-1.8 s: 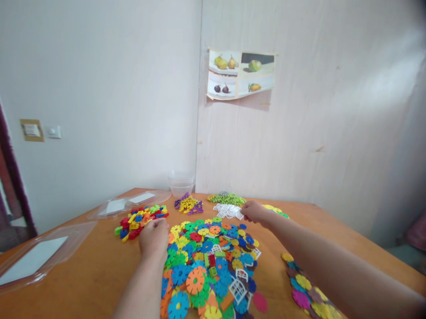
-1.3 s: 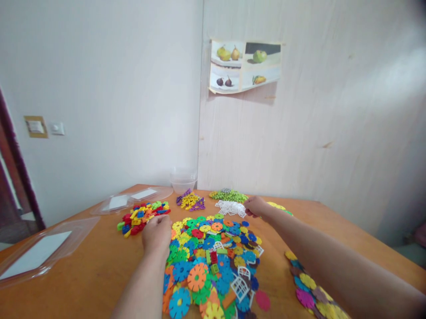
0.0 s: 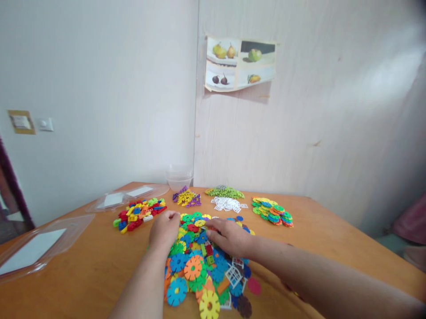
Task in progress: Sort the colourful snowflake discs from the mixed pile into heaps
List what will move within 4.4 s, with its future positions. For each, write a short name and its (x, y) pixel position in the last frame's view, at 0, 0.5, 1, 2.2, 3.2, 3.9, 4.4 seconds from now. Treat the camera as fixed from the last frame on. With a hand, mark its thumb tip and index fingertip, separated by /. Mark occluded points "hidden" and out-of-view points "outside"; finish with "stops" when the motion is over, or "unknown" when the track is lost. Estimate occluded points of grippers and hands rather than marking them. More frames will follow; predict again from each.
blue snowflake disc: hidden hidden hidden (246, 229) (268, 215) (271, 217) (274, 218)
right hand: (209, 233)/(203, 228) (227, 223)/(222, 223) (227, 245)/(227, 235) (248, 230)/(243, 225) (266, 219)/(265, 216) (261, 221)/(259, 220) (238, 248)/(237, 245)

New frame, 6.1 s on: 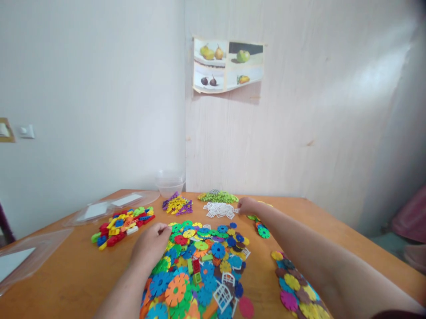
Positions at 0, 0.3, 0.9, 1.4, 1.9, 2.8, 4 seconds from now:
left hand: (169, 227)/(170, 232) (170, 228)/(169, 232) (170, 227)/(170, 233) (170, 228)/(169, 233) (171, 229)/(169, 235) (175, 229)/(172, 233) (221, 251)/(223, 250)

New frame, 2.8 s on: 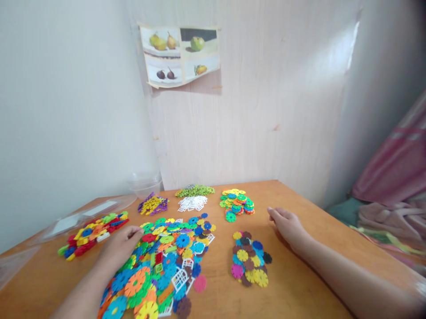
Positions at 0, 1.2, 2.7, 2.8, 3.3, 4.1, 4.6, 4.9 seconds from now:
blue snowflake disc: (183, 240) (183, 237) (248, 217) stops
left hand: (144, 231)/(144, 235) (185, 243)/(189, 242) (237, 217)/(242, 216) (238, 221)/(244, 221) (242, 231)/(250, 231) (201, 218)/(204, 217) (191, 226)/(193, 226) (193, 213)/(193, 218)
right hand: (269, 210)/(272, 222) (259, 209)/(263, 221) (256, 211)/(258, 221) (254, 215)/(256, 224) (251, 216)/(253, 224) (254, 215)/(256, 224) stops

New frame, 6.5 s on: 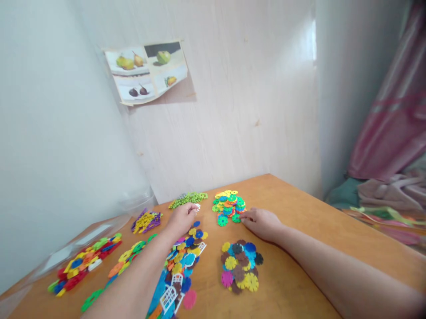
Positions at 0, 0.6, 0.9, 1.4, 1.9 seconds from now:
blue snowflake disc: hidden (185, 230) (183, 227) (216, 213) (237, 214)
left hand: (196, 211)/(199, 211) (183, 236)/(187, 229) (183, 226)/(184, 230) (212, 211)/(215, 211) (233, 214)/(236, 213)

